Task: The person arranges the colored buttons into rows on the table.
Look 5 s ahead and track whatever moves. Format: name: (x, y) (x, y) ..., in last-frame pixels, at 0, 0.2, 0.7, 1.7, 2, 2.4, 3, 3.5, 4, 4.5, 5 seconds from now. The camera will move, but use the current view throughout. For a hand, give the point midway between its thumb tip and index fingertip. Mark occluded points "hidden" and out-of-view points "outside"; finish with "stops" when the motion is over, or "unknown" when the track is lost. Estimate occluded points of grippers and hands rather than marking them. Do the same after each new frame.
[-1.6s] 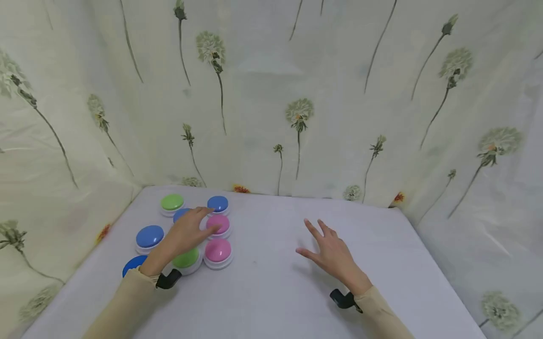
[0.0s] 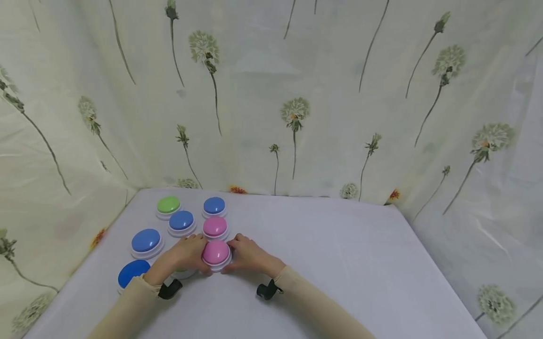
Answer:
pink button with white base: (216, 254) (217, 254) (220, 255) (250, 252) (256, 249) (265, 236) (266, 224) stops
left hand: (226, 253) (225, 253) (229, 255) (256, 254) (262, 251) (270, 237) (271, 229) (267, 230) (267, 228) (262, 223) (252, 238)
right hand: (236, 256) (235, 256) (239, 257) (269, 254) (276, 251) (282, 238) (281, 227) (278, 229) (277, 228) (278, 220) (259, 239)

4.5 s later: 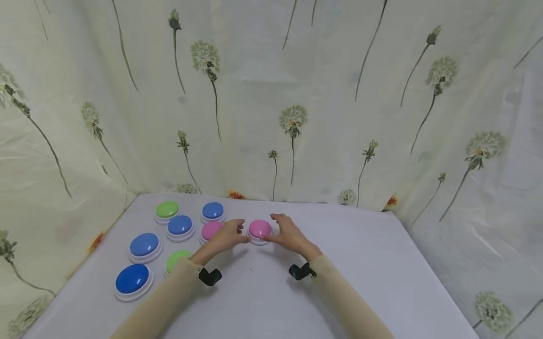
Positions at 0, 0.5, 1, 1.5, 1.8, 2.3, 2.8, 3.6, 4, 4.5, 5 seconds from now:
green button with white base: (178, 263) (178, 263) (178, 263) (178, 263) (178, 263) (178, 263) (181, 265) (190, 264) (213, 262) (249, 267) (279, 263)
left hand: (260, 228) (250, 243) (222, 262) (192, 255) (189, 260) (190, 267) (190, 267) (200, 265) (221, 263) (255, 267) (284, 265)
right hand: (276, 225) (257, 244) (244, 263) (232, 265) (221, 266) (214, 264) (205, 266) (212, 264) (233, 263) (268, 267) (296, 265)

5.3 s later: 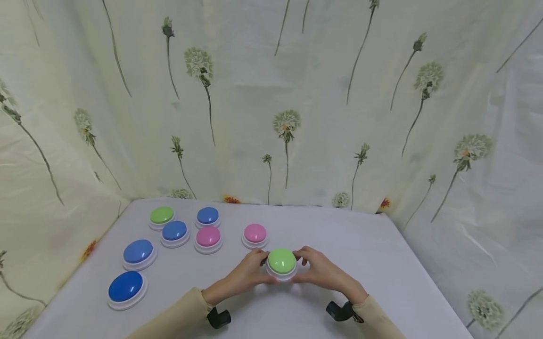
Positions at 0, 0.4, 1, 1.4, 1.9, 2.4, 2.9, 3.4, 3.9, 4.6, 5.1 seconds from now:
green button with white base: (282, 264) (285, 256) (287, 244) (288, 239) stops
left hand: (288, 265) (290, 260) (290, 248) (292, 244) (290, 240) (286, 250) (264, 258) (241, 269) (217, 259) (211, 242) (216, 244)
right hand: (298, 265) (302, 258) (303, 246) (305, 240) (304, 238) (299, 238) (280, 251) (267, 262) (254, 250) (232, 241) (227, 241)

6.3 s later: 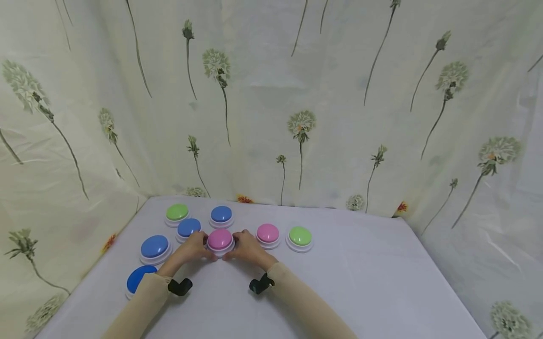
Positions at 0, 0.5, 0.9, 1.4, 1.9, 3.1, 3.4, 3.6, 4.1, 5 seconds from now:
pink button with white base: (220, 241) (228, 244) (245, 250) (274, 265) (294, 273) (330, 267) (333, 260) (336, 254) (336, 245) (336, 245)
left hand: (226, 246) (233, 250) (250, 255) (277, 269) (296, 277) (331, 272) (334, 266) (337, 262) (338, 257) (302, 290)
right hand: (239, 245) (247, 248) (263, 252) (291, 268) (312, 278) (343, 273) (347, 267) (351, 261) (352, 253) (314, 279)

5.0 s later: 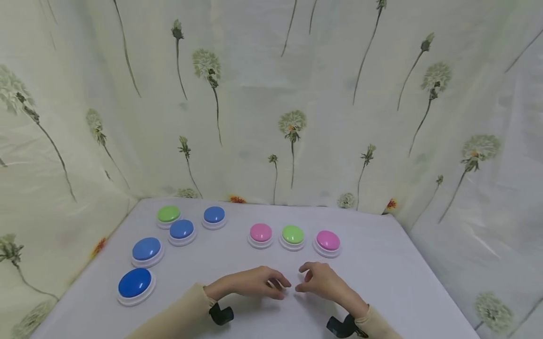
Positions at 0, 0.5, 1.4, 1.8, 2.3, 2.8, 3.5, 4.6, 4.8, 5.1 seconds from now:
dark blue button with white base: (136, 284) (136, 284) (136, 284) (136, 284) (136, 284) (135, 284) (138, 285) (181, 269) (199, 268) (229, 268)
left hand: (296, 287) (259, 300) (171, 268) (138, 263) (140, 278) (140, 282) (146, 281) (188, 265) (204, 264) (233, 267)
right hand: (307, 277) (274, 285) (222, 274) (200, 269) (180, 275) (164, 281) (165, 283) (206, 268) (222, 268) (250, 270)

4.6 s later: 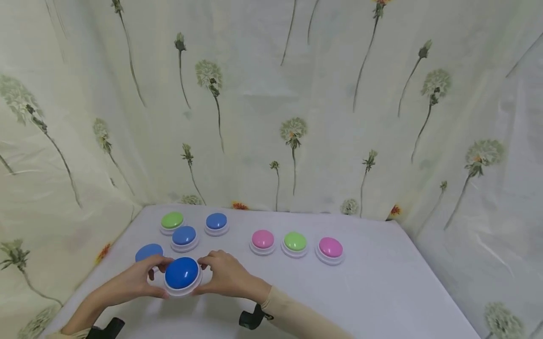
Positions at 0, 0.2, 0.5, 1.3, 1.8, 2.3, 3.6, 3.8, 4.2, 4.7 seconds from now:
dark blue button with white base: (182, 275) (199, 274) (229, 275) (300, 294) (330, 303) (344, 306) (363, 287) (366, 281) (369, 268) (368, 260)
left hand: (189, 272) (205, 271) (233, 274) (301, 292) (328, 301) (342, 302) (358, 299) (365, 294) (371, 285) (374, 283)
right hand: (207, 275) (223, 275) (251, 277) (318, 293) (347, 302) (361, 307) (380, 294) (383, 287) (387, 276) (387, 268)

